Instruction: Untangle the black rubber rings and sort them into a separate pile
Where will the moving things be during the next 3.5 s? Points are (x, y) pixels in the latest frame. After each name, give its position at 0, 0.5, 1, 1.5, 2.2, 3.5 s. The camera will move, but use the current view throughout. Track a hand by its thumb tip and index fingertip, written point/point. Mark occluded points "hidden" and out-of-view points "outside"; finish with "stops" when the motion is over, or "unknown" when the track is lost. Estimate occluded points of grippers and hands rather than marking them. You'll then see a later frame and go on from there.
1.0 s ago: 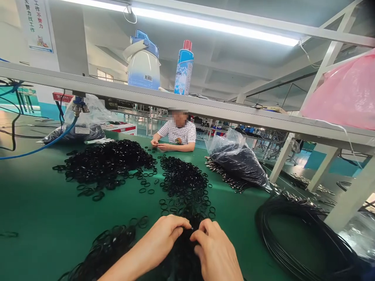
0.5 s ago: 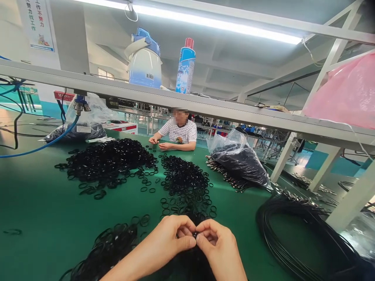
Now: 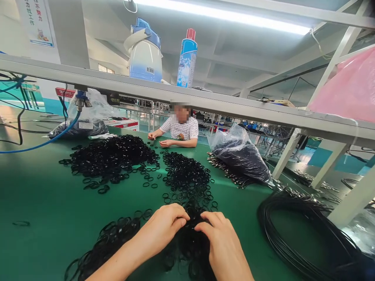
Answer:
black rubber ring: hidden hidden (167, 214) (177, 226) hidden hidden
left hand: (184, 219)/(191, 223) (156, 209)/(157, 208) (168, 215)/(168, 216) (183, 229)/(196, 219) (161, 218)/(173, 217) (187, 207)/(183, 215)
right hand: (212, 232)/(195, 230) (212, 242)/(194, 242) (196, 231)/(188, 227) (200, 221)/(196, 213) (201, 226)/(194, 225) (202, 221)/(201, 219)

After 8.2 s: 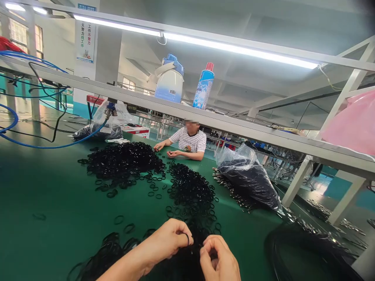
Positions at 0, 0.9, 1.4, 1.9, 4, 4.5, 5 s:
left hand: (188, 242)/(190, 243) (192, 251)/(201, 264) (162, 228)/(164, 222) (194, 250)/(196, 250) (141, 225)/(141, 229) (158, 233)/(163, 227) (182, 233)/(177, 242)

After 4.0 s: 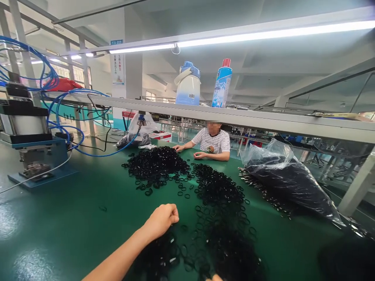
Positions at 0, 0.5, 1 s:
left hand: (176, 219)/(176, 222) (192, 227)/(195, 222) (216, 229)/(211, 237)

